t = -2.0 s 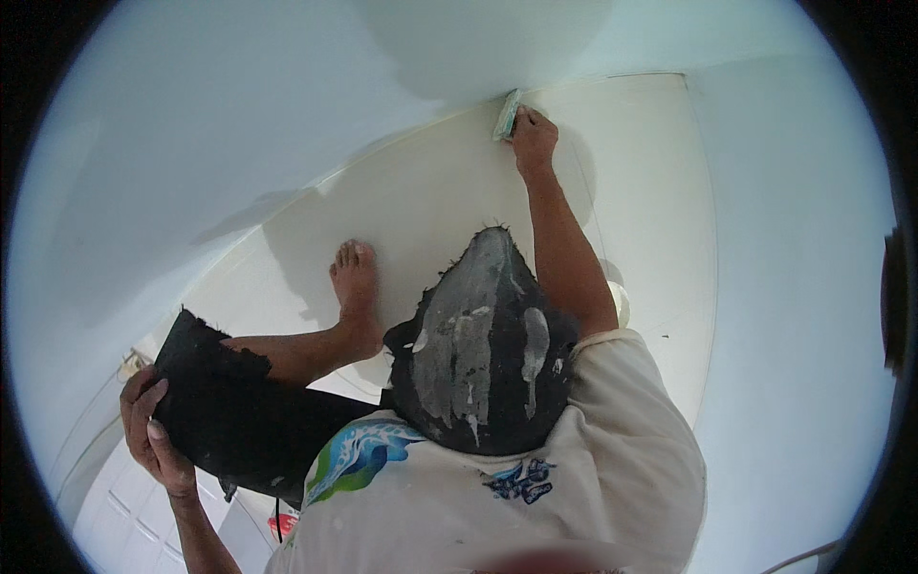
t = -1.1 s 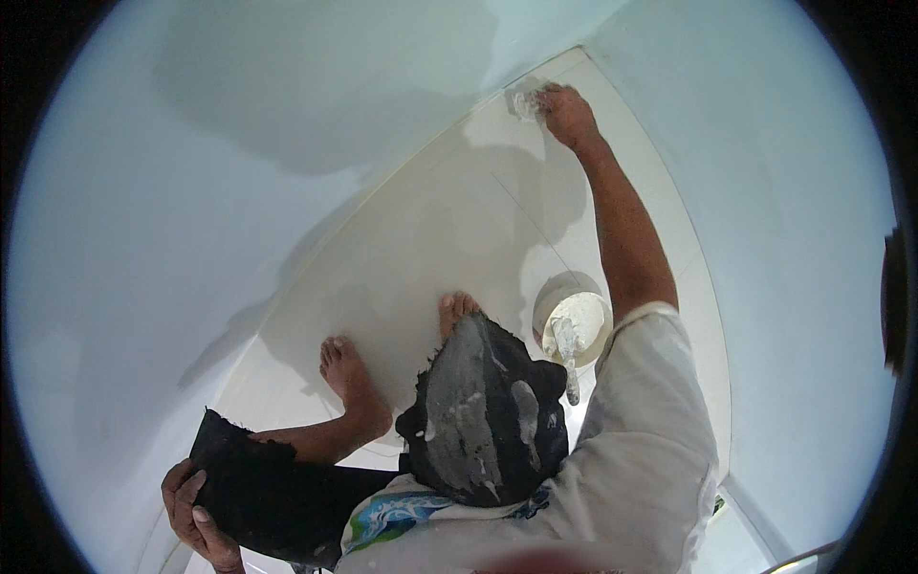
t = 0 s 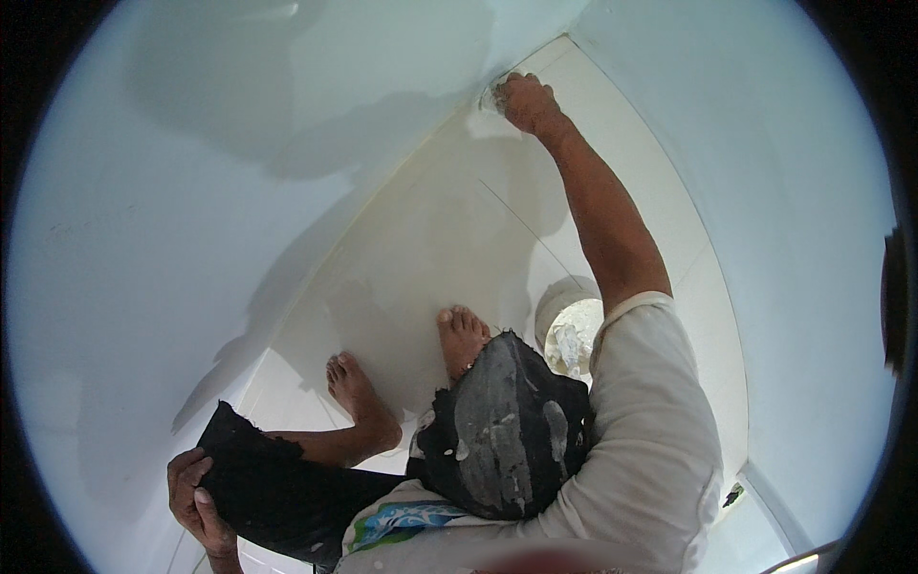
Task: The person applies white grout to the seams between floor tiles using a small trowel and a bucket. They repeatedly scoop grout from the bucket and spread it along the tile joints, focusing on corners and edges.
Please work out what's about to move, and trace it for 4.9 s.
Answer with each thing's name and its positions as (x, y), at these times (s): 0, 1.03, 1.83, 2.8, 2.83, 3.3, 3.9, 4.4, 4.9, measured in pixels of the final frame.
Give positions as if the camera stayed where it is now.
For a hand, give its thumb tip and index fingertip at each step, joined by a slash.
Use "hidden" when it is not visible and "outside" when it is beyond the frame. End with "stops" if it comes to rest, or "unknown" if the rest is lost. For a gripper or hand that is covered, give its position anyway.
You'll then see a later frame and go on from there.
small grout-covered trowel: (495, 95) (530, 70) (514, 93) (518, 84) (512, 87) (423, 175) (422, 187) (447, 163) (367, 237)
right hand: (514, 95)/(511, 88) (539, 72)/(536, 65) (527, 102)/(524, 101) (516, 81)/(506, 80) (516, 81)/(505, 80) (424, 168)/(422, 162) (424, 185)/(416, 181) (453, 159)/(449, 153) (372, 234)/(372, 218)

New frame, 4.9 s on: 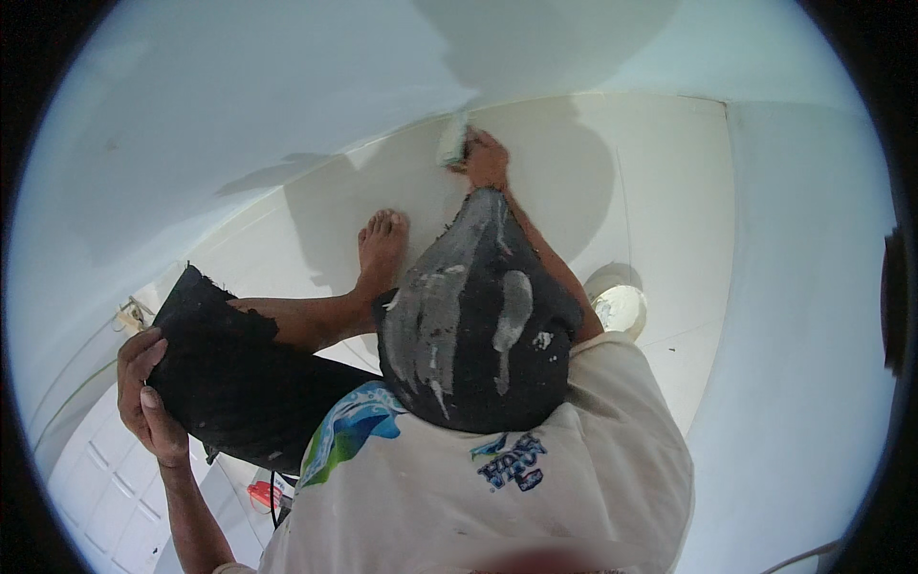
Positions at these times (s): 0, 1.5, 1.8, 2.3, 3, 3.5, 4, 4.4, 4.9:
small grout-covered trowel: (455, 141) (467, 135) (558, 116) (426, 153) (544, 138) (474, 135) (595, 111) (593, 111) (420, 149)
left hand: (147, 387)/(162, 346) (152, 410)/(163, 360) (149, 407)/(162, 358) (147, 409)/(160, 361) (151, 416)/(161, 362) (147, 414)/(160, 361) (147, 415)/(161, 363) (147, 412)/(159, 361) (145, 399)/(149, 354)
right hand: (464, 140)/(469, 124) (477, 134)/(477, 126) (566, 113)/(560, 113) (445, 152)/(444, 148) (540, 132)/(543, 127) (472, 130)/(472, 123) (604, 113)/(596, 110) (593, 105)/(582, 105) (424, 138)/(426, 142)

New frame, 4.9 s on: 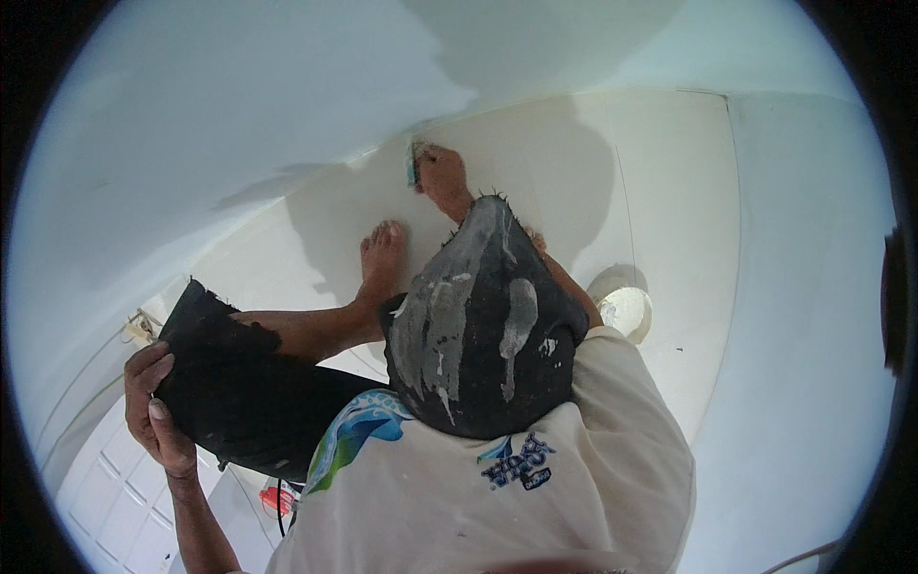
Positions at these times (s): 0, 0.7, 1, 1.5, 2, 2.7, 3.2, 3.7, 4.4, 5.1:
small grout-covered trowel: (415, 162) (484, 141) (456, 150) (559, 179) (636, 135) (617, 126) (653, 123) (652, 115) (632, 151) (651, 211)
left hand: (153, 396)/(159, 356) (154, 397)/(156, 353) (159, 400)/(159, 356) (150, 403)/(148, 353) (171, 443)/(187, 356) (157, 450)/(172, 355) (132, 408)/(158, 329) (132, 426)/(158, 344) (150, 438)/(173, 342) (279, 268)/(259, 265)
right hand: (418, 152)/(420, 155) (472, 139)/(468, 140) (457, 148)/(454, 145) (554, 205)/(560, 173) (637, 134)/(639, 136) (628, 123)/(620, 122) (659, 121)/(654, 126) (629, 120)/(634, 113) (632, 156)/(630, 151) (646, 212)/(657, 216)

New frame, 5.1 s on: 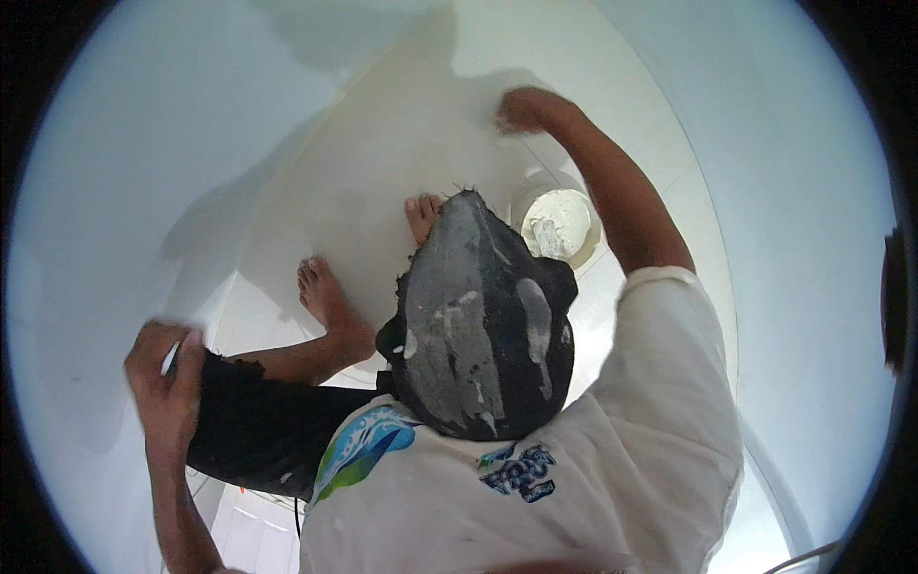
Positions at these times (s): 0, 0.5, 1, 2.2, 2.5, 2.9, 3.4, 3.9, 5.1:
small grout-covered trowel: (506, 122) (428, 60) (536, 166) (566, 149) (566, 134) (529, 126) (511, 126) (533, 121) (611, 188)
small white grout bucket with putty knife: (559, 225) (559, 225) (550, 242) (435, 153) (427, 150) stops
left hand: (191, 339)/(187, 343) (509, 252)/(500, 207) (523, 252)/(514, 208) (392, 186)/(380, 170) (385, 240)/(373, 223) (303, 324)/(291, 265) (319, 298)/(320, 247) (337, 296)/(334, 259) (316, 286)/(313, 259)
right hand: (501, 126)/(517, 122) (429, 60)/(427, 57) (536, 165)/(542, 161) (576, 156)/(576, 140) (567, 150)/(567, 133) (539, 139)/(535, 117) (520, 124)/(505, 119) (532, 122)/(525, 110) (613, 201)/(623, 186)

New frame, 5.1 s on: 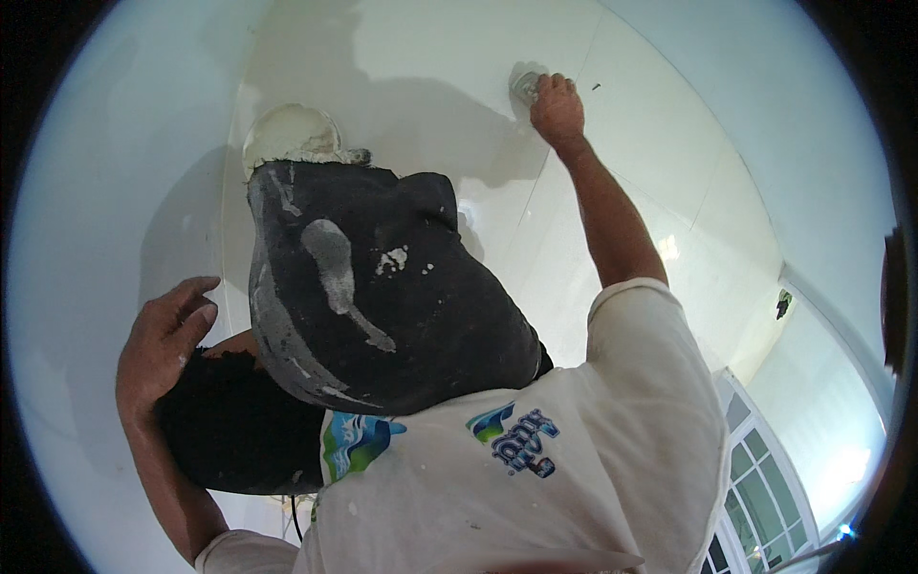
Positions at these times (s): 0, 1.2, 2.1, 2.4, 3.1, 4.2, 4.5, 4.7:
small grout-covered trowel: (529, 89) (517, 135) (534, 142) (466, 115) (521, 141) (525, 145) (505, 103) (533, 121)
left hand: (212, 310)/(215, 287) (210, 305)/(214, 290) (209, 297)/(214, 285) (204, 291)/(211, 281) (199, 278)/(205, 271) (195, 283)/(202, 275) (200, 271)/(207, 264) (200, 266)/(205, 265)
right hand: (538, 102)/(542, 81) (511, 128)/(513, 126) (536, 146)/(536, 151) (470, 113)/(471, 114) (514, 142)/(515, 148) (513, 134)/(511, 140) (508, 108)/(512, 101) (545, 129)/(534, 116)

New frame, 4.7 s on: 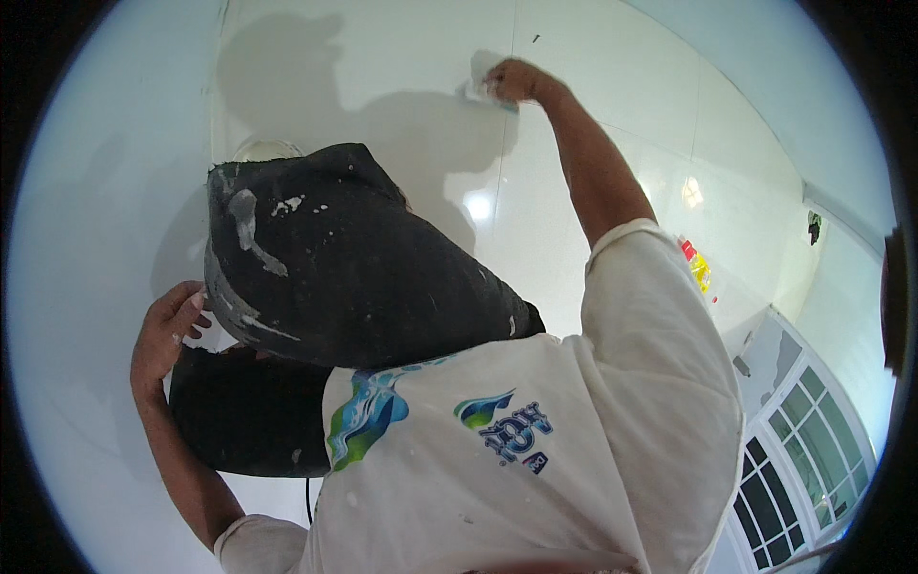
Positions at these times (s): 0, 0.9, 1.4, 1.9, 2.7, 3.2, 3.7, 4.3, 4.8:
small grout-covered trowel: (488, 89) (499, 154) (506, 87) (508, 171) (525, 219) (500, 177) (493, 160) (499, 155) (506, 192)
small white grout bucket with putty knife: (267, 152) (267, 152) (267, 152) (266, 171) (266, 186) (278, 132) (354, 23) stops
left hand: (201, 293)/(210, 293) (181, 285)/(186, 279) (177, 290)/(179, 279) (173, 279)/(187, 266) (253, 221)/(261, 218) (247, 160)/(254, 150) (298, 36)/(306, 36) (303, 17)/(299, 29) (268, 47)/(268, 53)
right hand: (500, 94)/(488, 84) (505, 174)/(509, 157) (515, 86)/(512, 72) (508, 173)/(506, 165) (528, 220)/(523, 215) (505, 189)/(522, 180) (493, 167)/(496, 152) (501, 159)/(501, 148) (511, 195)/(507, 196)

